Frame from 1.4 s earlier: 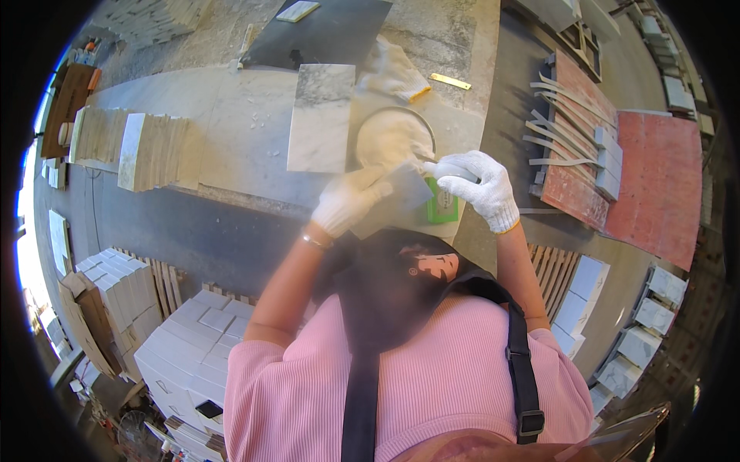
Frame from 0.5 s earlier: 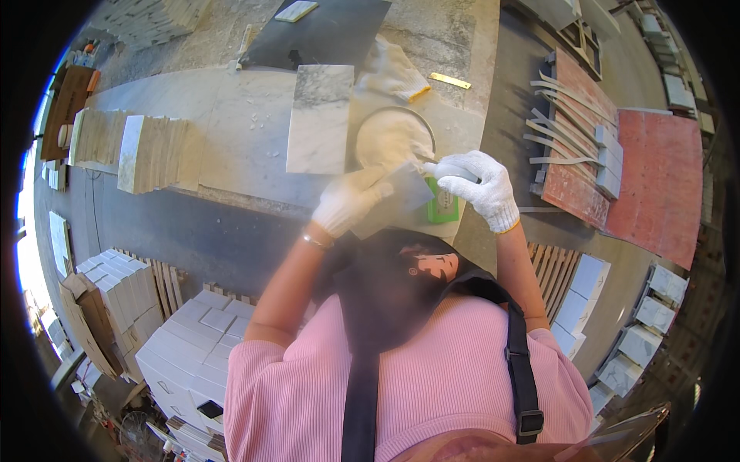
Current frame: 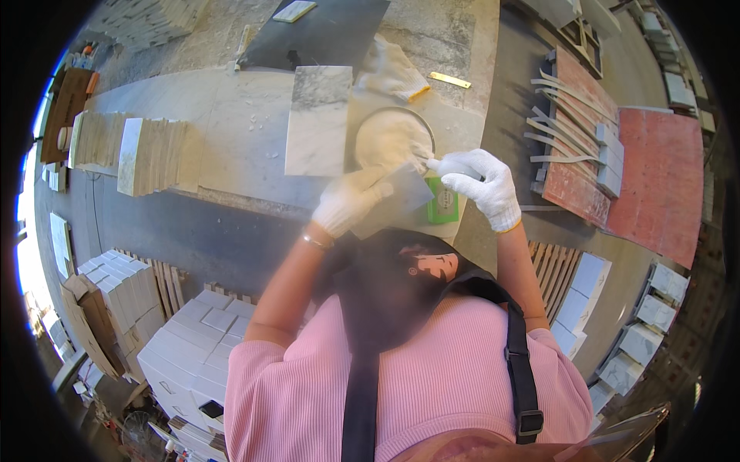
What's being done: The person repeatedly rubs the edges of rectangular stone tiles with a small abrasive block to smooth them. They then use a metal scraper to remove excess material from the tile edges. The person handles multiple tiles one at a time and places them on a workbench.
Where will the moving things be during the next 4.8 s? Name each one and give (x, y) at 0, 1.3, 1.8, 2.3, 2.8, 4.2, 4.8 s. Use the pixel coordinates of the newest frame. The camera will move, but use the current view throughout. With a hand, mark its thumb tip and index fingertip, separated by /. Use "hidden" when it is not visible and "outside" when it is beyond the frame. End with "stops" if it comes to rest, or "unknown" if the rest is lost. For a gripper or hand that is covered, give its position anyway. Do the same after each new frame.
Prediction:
flat metal scraper blade: hidden (434, 164) (426, 151) (421, 151) (424, 154) (431, 165) (433, 164)
small white glue bottle: (451, 167) (462, 138) stops
left hand: (388, 187)/(386, 176) (382, 170)/(384, 175) (383, 181)/(368, 169) (382, 182)/(372, 173) (384, 179)/(377, 170) stops
right hand: (448, 179)/(445, 164) (455, 163)/(458, 153) (441, 155)/(438, 148) (433, 152)/(430, 144) (440, 159)/(436, 148) (447, 165)/(453, 153) (456, 145)/(458, 136)

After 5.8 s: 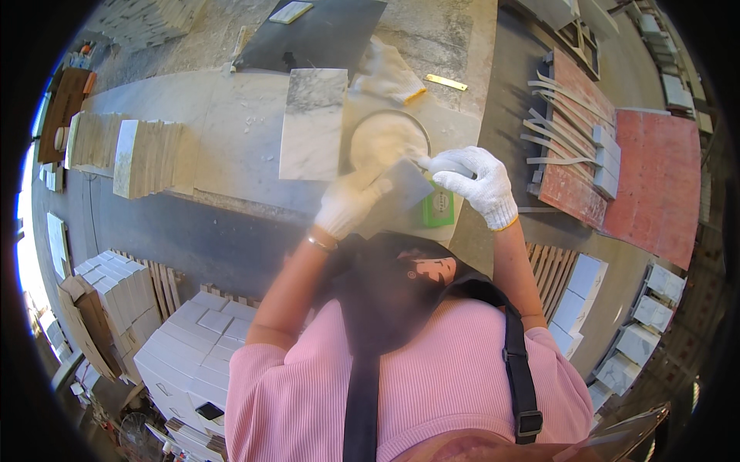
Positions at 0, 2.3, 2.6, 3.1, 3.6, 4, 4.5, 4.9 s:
rectangular marble tile: (393, 195) (389, 197) (384, 197) (383, 198) (384, 195) (387, 193) (398, 189) (328, 163)
flat metal scraper blade: hidden (429, 168) (420, 156) (420, 153) (420, 153) (431, 147) (421, 164) (413, 179)
small white glue bottle: (446, 166) (454, 142) stops
left hand: (387, 184)/(382, 171) (382, 183)/(377, 174) (380, 182)/(374, 174) (378, 185)/(374, 174) (380, 183)/(375, 176) (380, 175)/(392, 182) (396, 162)/(407, 164) (333, 151)/(334, 140)
right hand: (439, 180)/(443, 161) (449, 166)/(449, 155) (426, 163)/(426, 153) (428, 157)/(425, 147) (438, 161)/(435, 150) (448, 162)/(449, 145) (446, 169)/(442, 154) (423, 184)/(415, 177)

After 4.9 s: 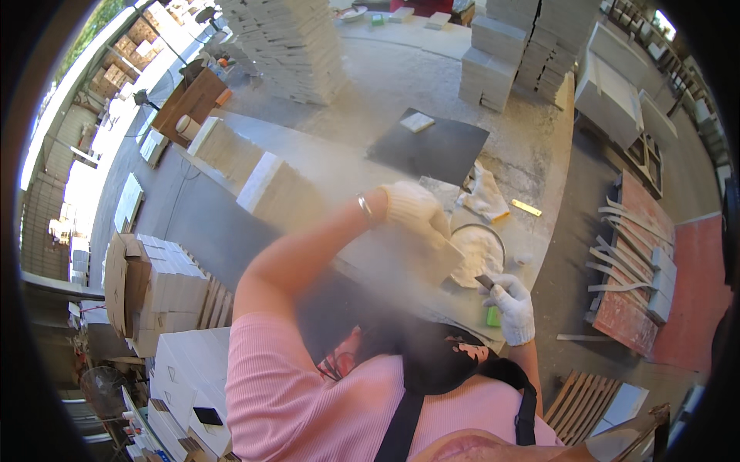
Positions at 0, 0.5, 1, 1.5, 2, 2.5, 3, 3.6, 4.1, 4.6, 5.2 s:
rectangular marble tile: (430, 252) (426, 245) (437, 250) (438, 253) (438, 253) (437, 253) (439, 251) (436, 254) (445, 229) (438, 222) (437, 226)
flat metal scraper blade: (487, 283) (458, 284) (450, 295) (459, 263) (440, 275) (457, 261) (433, 277) (430, 288) (451, 264) (454, 232) (445, 238)
left hand: (438, 243)/(437, 237) (422, 230)/(432, 200) (441, 226)/(454, 201) (444, 225)/(456, 210) (445, 225)/(456, 211) (445, 225)/(457, 211) (446, 225)/(458, 211) (433, 255)/(460, 231) (436, 228)/(444, 213) (432, 221)/(442, 216) (435, 226)/(445, 216)
right hand: (494, 286)/(489, 281) (468, 291)/(463, 284) (467, 296)/(463, 289) (473, 278)/(472, 261) (456, 291)/(454, 273) (474, 276)/(470, 261) (458, 285)/(454, 269) (443, 305)/(439, 287) (462, 285)/(463, 262) (479, 239)/(474, 228) (470, 246)/(462, 228)

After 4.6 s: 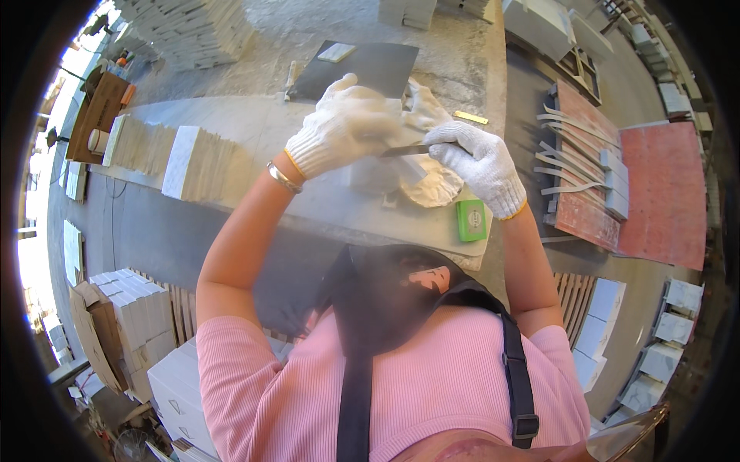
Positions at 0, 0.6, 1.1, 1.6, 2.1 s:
flat metal scraper blade: (408, 150) (400, 158) (407, 173) (407, 167) (414, 157)
right hand: (438, 151)/(431, 141) (430, 162)/(417, 144) (437, 174)/(422, 158) (438, 176)/(425, 156) (438, 177)/(433, 153)

